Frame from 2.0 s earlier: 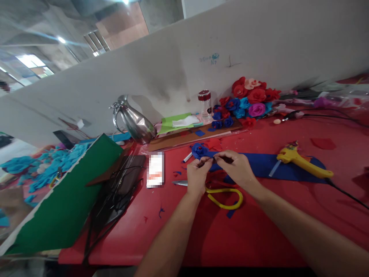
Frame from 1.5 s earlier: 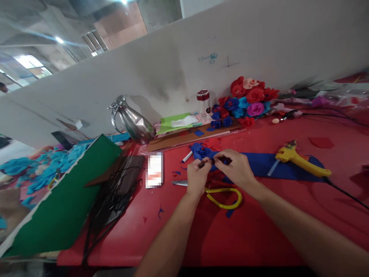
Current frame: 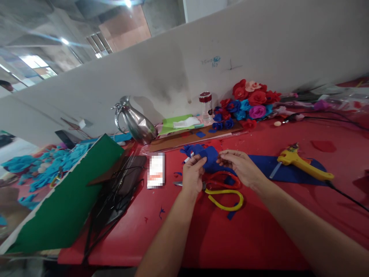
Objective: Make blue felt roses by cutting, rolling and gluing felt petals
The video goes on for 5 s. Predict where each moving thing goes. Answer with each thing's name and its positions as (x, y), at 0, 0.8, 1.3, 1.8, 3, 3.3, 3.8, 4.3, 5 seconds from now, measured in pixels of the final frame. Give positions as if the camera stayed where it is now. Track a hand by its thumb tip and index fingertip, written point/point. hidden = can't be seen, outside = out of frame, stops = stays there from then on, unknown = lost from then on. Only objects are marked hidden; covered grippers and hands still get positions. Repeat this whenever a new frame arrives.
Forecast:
blue felt rose: (191, 152) (191, 152) (199, 153) (204, 154) (208, 155) (208, 155) (210, 157) (210, 157) (205, 153)
left hand: (209, 158)/(203, 157) (211, 158)/(205, 158) (215, 160)/(212, 157) (214, 161)/(214, 156) (212, 163)/(214, 165) (211, 162)/(212, 165) (212, 164)/(214, 168) (213, 164)/(214, 168) (214, 162)/(214, 160)
right hand: (220, 156)/(219, 158) (219, 157)/(219, 156) (215, 162)/(216, 163) stops

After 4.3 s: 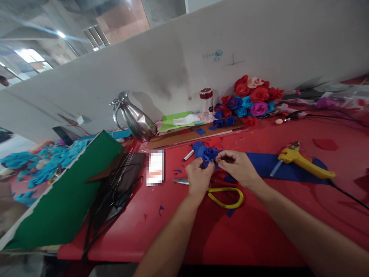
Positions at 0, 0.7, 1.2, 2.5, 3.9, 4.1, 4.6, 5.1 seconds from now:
blue felt rose: (210, 155) (205, 150) (211, 155) (196, 149) (181, 148) (186, 147) (185, 148) (171, 150)
blue felt petal: hidden hidden hidden (211, 155) (227, 139) (219, 147) hidden hidden
left hand: (213, 161)/(214, 165) (214, 160)/(214, 158) (213, 162)/(215, 166) (213, 156)/(211, 159) (197, 155)/(193, 152) (200, 150)/(198, 149) (204, 151)/(199, 155) (191, 149)/(188, 150)
right hand: (217, 162)/(216, 163) (217, 161)/(216, 161) (217, 163)/(216, 165) (218, 159)/(215, 159) (233, 144)/(235, 145) (228, 153)/(230, 151) (221, 167)/(220, 164) (235, 189)/(223, 182)

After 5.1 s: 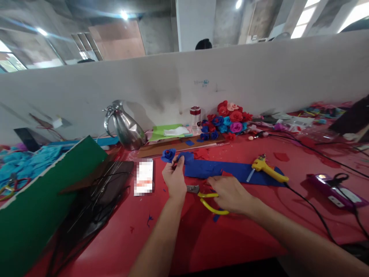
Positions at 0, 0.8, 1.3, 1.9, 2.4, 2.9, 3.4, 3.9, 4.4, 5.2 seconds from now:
blue felt rose: (169, 155) (178, 155) (181, 151) (201, 176) stops
scissors with red and yellow handles: (206, 195) (215, 149) stops
yellow hot glue gun: (266, 168) (266, 168) (265, 165) (282, 162) (232, 195) (227, 194) (230, 189) (231, 193) stops
left hand: (184, 156)/(181, 158) (188, 158)/(186, 160) (194, 159)/(185, 163) (205, 184)/(199, 184) (202, 186)/(202, 186) (201, 187)/(202, 187) (201, 189)/(202, 190) (201, 189)/(201, 188) stops
right hand: (221, 194)/(210, 188) (218, 149)/(218, 144) (264, 172)/(261, 167) (266, 167)/(265, 169) (224, 199)/(220, 201) (221, 199)/(214, 197) (224, 194)/(217, 192) (233, 205)/(224, 204) (231, 197)/(222, 196) (228, 200)/(218, 202)

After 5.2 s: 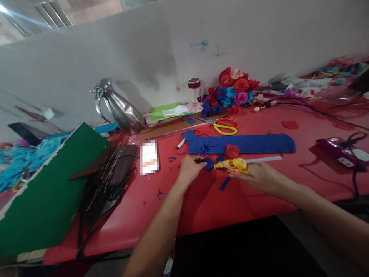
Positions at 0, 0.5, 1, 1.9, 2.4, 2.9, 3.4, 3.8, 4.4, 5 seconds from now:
blue felt rose: (205, 148) (205, 148) (191, 138) (229, 98) (213, 110) (217, 111) (228, 105) (227, 105) (223, 105) (222, 105)
blue felt petal: (209, 164) (208, 164) (202, 155) (222, 122) (218, 126) (213, 129) (212, 130) stops
yellow hot glue gun: (235, 165) (255, 147) (270, 135) stops
left hand: (205, 164)/(205, 162) (205, 163)/(205, 162) (196, 153)/(197, 150) (206, 129)/(201, 135) (204, 138)/(202, 140) (209, 139)/(207, 144) stops
right hand: (233, 171)/(223, 174) (248, 155)/(244, 155) (226, 139)/(223, 131) (222, 119)/(223, 127) unknown

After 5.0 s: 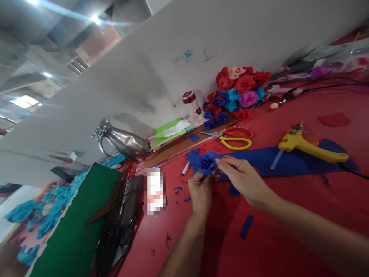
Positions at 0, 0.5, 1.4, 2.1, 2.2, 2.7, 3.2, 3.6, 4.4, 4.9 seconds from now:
blue felt rose: (205, 162) (205, 162) (209, 163) (210, 163) (210, 163) (195, 159) (201, 160) (208, 161) (211, 161) (206, 156)
blue felt petal: (212, 158) (213, 159) (219, 165) (220, 163) (220, 163) hidden hidden hidden hidden hidden
left hand: (216, 170)/(217, 172) (216, 169)/(217, 172) (211, 175)/(215, 176) (210, 177)/(217, 175) (210, 178)/(217, 178) (209, 167)/(209, 169) (214, 171)/(209, 173) (217, 173)/(217, 177) (214, 172)/(215, 175) (212, 170)/(211, 169)
right hand: (214, 161)/(220, 178) (215, 163)/(209, 168) (211, 170)/(210, 173) (212, 173)/(208, 171) (212, 174)/(208, 170) (216, 174)/(209, 154) (212, 169)/(212, 161) (211, 166)/(216, 166) (209, 172)/(211, 171) (209, 170)/(211, 169)

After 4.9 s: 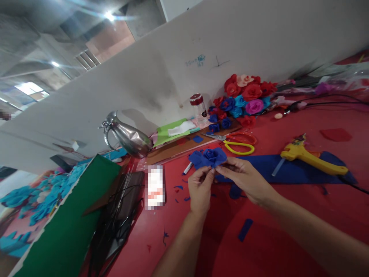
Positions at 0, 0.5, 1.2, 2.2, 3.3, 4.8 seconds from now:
right hand: (213, 170)/(214, 170) (215, 170)/(217, 172) (213, 167)/(216, 172) (211, 171)/(211, 174) (230, 160)/(229, 159) (238, 149)/(231, 146)

